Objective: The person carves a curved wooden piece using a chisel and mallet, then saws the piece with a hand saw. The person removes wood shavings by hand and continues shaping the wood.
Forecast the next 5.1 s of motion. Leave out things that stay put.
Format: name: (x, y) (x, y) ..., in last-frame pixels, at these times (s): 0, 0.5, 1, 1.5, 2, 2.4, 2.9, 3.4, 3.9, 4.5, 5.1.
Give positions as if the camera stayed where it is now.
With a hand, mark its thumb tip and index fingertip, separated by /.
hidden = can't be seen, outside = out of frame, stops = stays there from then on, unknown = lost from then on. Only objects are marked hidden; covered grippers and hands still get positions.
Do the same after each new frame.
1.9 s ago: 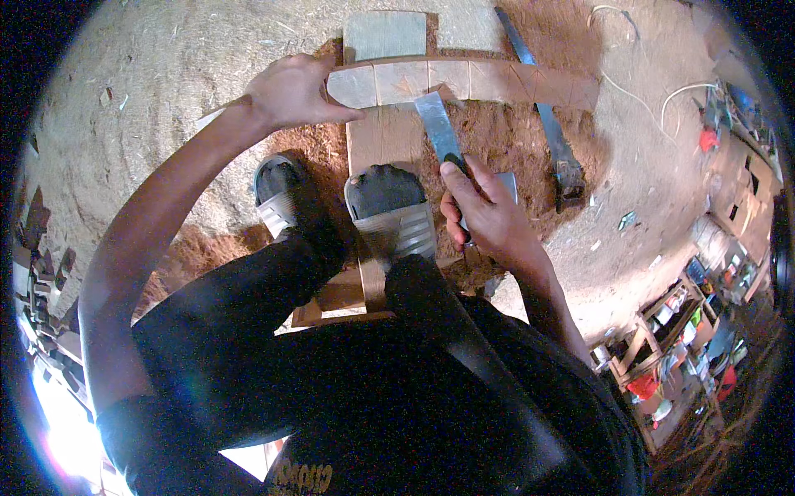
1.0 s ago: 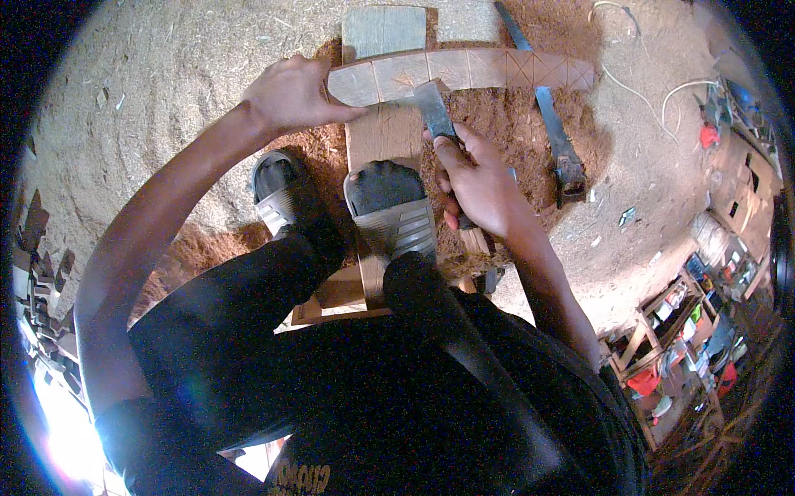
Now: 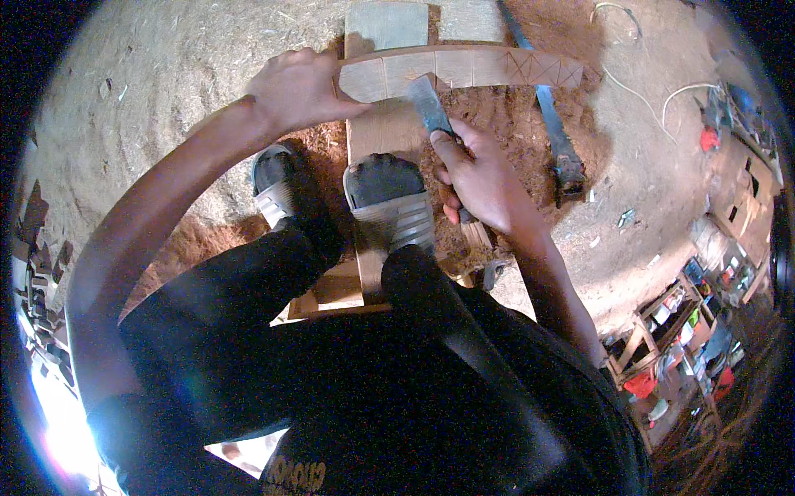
chisel with frayed wooden handle: (446, 143) (448, 145) (443, 149) (443, 159) (424, 162) (528, 135) (475, 131) (482, 98) (486, 90) (475, 92) (484, 81)
left hand: (363, 107)/(327, 73) (364, 109)/(326, 83) (369, 105)/(329, 85) (370, 107)/(338, 80) (369, 106)/(339, 85) (364, 112)/(333, 86) (363, 109)/(340, 84) (359, 109)/(343, 85) (366, 107)/(349, 76) (363, 108)/(349, 81) (357, 105)/(343, 81)
right hand: (430, 136)/(422, 137) (430, 134)/(421, 138) (425, 136)/(415, 138) (422, 133)/(411, 137) (416, 100)/(398, 112) (526, 96)/(509, 100) (414, 128)/(457, 117) (420, 118)/(464, 99) (403, 111)/(453, 88) (406, 116)/(448, 89) (407, 105)/(447, 76)

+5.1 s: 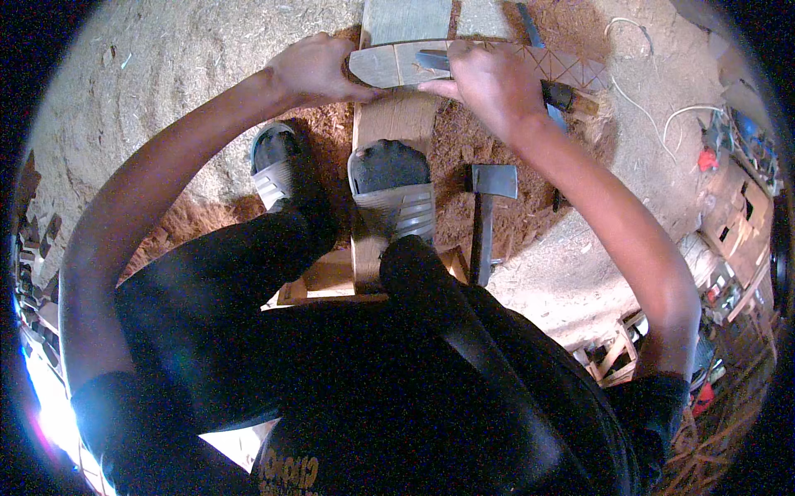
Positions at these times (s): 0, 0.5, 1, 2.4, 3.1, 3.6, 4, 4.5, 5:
chisel with frayed wooden handle: (502, 79) (491, 84) (503, 80) (511, 84) (508, 78) (508, 82) (517, 90) (512, 82) (504, 116)
left hand: (370, 90)/(357, 65) (380, 91)/(366, 65) (381, 91)/(367, 65) (378, 90)/(372, 60) (381, 91)/(370, 59) stops
right hand: (422, 94)/(465, 71) (442, 103)/(465, 78) (430, 92)/(471, 66) (418, 95)/(480, 79) (421, 88)/(461, 71) (425, 88)/(467, 71) (428, 94)/(483, 71) (425, 87)/(463, 76) (432, 119)/(469, 95)

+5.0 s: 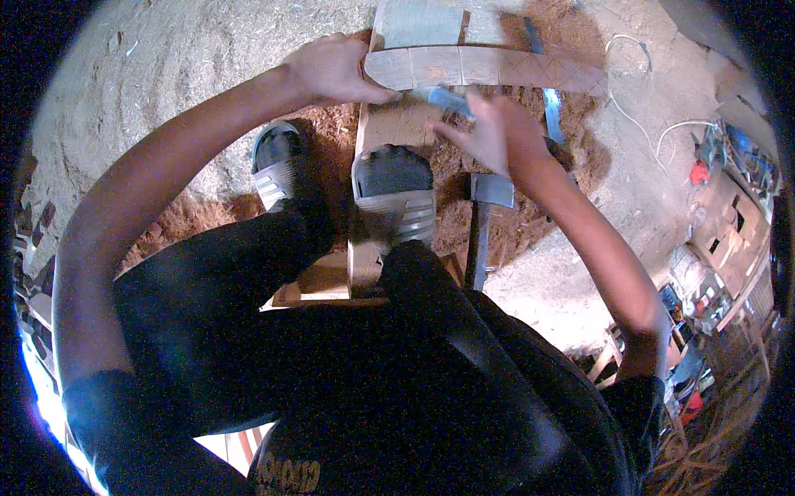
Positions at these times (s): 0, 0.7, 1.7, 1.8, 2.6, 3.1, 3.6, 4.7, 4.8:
chisel with frayed wooden handle: (504, 126) (491, 129) (526, 87) (526, 86) (523, 82) (537, 92) (515, 95) (487, 144) (493, 147)
left hand: (387, 94)/(373, 60) (387, 97)/(379, 50) (399, 95)/(384, 50) (400, 96)/(385, 50) (401, 96)/(384, 53) (399, 94)/(389, 41) (399, 93)/(385, 50) (410, 81)/(372, 51) (408, 78)/(368, 51)
right hand: (435, 127)/(471, 104) (480, 106)/(482, 105) (450, 102)/(490, 65) (451, 103)/(490, 64) (459, 85)/(485, 61) (462, 95)/(496, 69) (443, 100)/(480, 84) (461, 128)/(476, 120) (474, 129)/(485, 125)

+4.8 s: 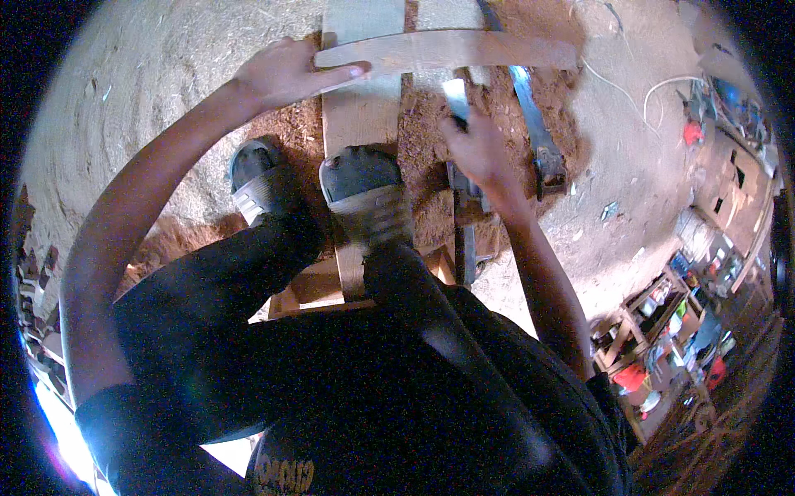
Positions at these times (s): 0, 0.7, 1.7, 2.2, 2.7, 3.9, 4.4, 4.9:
curved carved wooden piece: (397, 52) (377, 50) (384, 48) (395, 42) (402, 36) (377, 40) stops
chisel with frayed wooden handle: (465, 131) (487, 166) (518, 167) (522, 155) (589, 151) (475, 19) outside outside
left hand: (361, 76)/(323, 58) (320, 66)/(304, 43) (290, 73)/(271, 78) (332, 21)/(306, 18) (289, 31)/(262, 51) (317, 36)/(279, 53) (317, 31)/(307, 32) (302, 22)/(298, 29)
right hand: (441, 116)/(454, 111) (495, 159)/(468, 152) (522, 158)/(516, 147) (544, 160)/(499, 127) (615, 157)/(587, 137) (476, 2)/(465, 9) outside outside

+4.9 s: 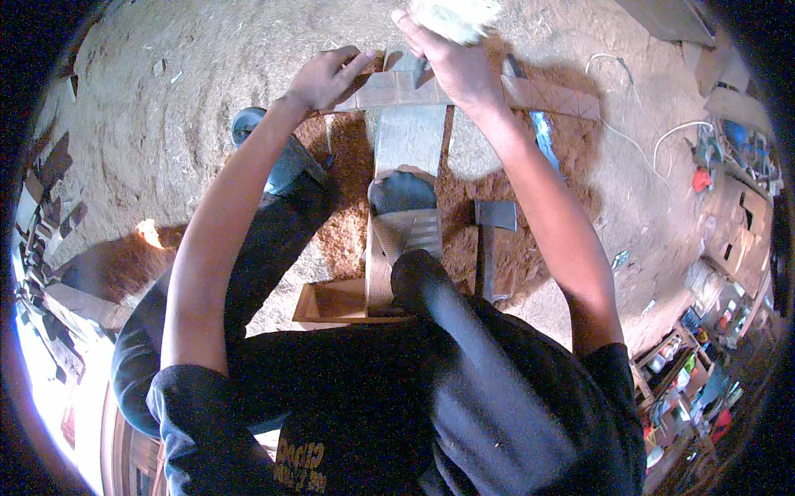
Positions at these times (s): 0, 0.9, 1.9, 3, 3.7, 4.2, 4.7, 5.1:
curved carved wooden piece: (429, 88) (451, 89) stops
chisel with frayed wooden handle: (435, 45) (456, 32) (403, 49) (416, 50) (404, 43) (398, 30) (427, 29) (436, 41)
small axe used as a mallet: (487, 234) (487, 234) (485, 234) (488, 235) (489, 232) (489, 230) (616, 147) hidden
left hand: (371, 61)/(363, 66) (464, 42)/(467, 19) (401, 53)/(413, 44) (435, 43)/(422, 53) (404, 47)/(410, 45) (409, 32)/(413, 32) (452, 40)/(444, 16) (480, 48)/(481, 16)
right hand: (399, 21)/(402, 24) (427, 37)/(445, 19) (475, 241)/(467, 244) (474, 239)/(469, 245) (475, 236)/(476, 245) (478, 231)/(475, 235) (585, 164)/(574, 167) (597, 75)/(600, 82)

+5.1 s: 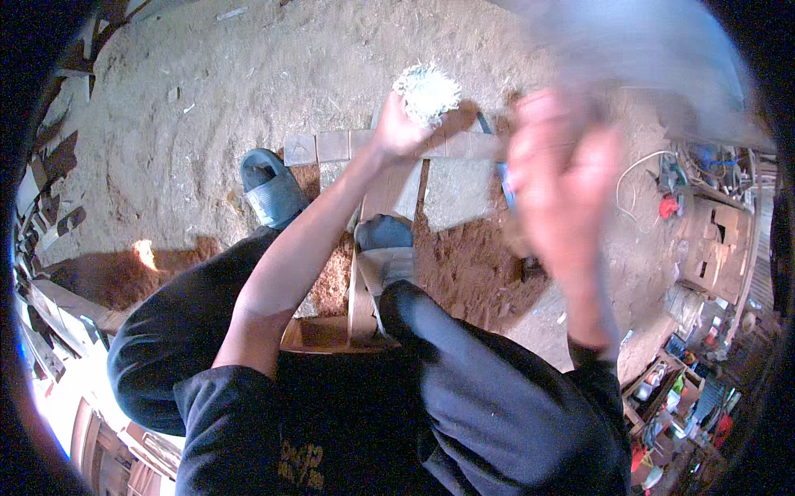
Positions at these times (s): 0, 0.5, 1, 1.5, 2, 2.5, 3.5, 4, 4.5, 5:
chisel with frayed wooden handle: (422, 105) (411, 100) (436, 106) (412, 103) (411, 101) (361, 99) (467, 137) (465, 130) (452, 126) (458, 122)
small axe used as a mallet: (596, 81) (666, 97) (660, 107) (562, 110) (507, 147) (457, 171) (512, 219) (501, 231) (500, 238) (513, 239)
left hand: (456, 112)/(458, 85) (439, 110)/(437, 85) (446, 117)/(453, 94) (442, 113)/(441, 91) (435, 111)/(435, 95) (351, 60)/(350, 80) (506, 146)/(495, 126) (501, 133)/(487, 118) (488, 127)/(474, 113) (494, 124)/(477, 112)
right hand: (529, 129)/(537, 134) (557, 76)/(552, 75) (597, 55)/(575, 64) (534, 87)/(529, 109) (482, 162)/(479, 176) (438, 187)/(447, 194) (507, 214)/(500, 223) (497, 227)/(487, 239) (495, 233)/(485, 245) (509, 238)/(502, 250)

